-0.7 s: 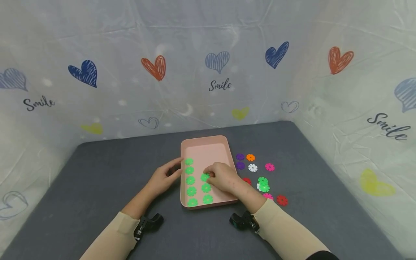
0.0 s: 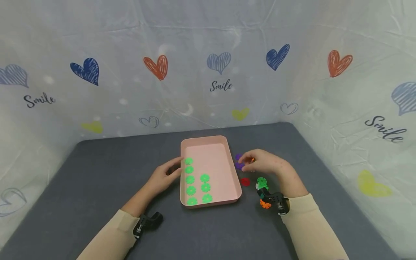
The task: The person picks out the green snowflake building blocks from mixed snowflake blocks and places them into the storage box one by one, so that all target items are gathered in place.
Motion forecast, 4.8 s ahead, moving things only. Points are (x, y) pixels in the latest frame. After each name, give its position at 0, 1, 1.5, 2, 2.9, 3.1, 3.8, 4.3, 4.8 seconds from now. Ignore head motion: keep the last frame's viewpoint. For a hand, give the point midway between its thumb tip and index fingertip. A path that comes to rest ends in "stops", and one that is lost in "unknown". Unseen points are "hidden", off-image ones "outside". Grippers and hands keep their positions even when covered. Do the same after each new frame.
green snowflake block: (262, 181) (257, 170) (216, 157) (204, 167) stops
green snowflake block: (263, 187) (263, 187) hidden hidden (263, 187) (263, 187) (232, 150) (206, 153) (202, 161)
right hand: (239, 167) (253, 168) (215, 158) (202, 168) (258, 189) (262, 191) (228, 150) (202, 154) (201, 152)

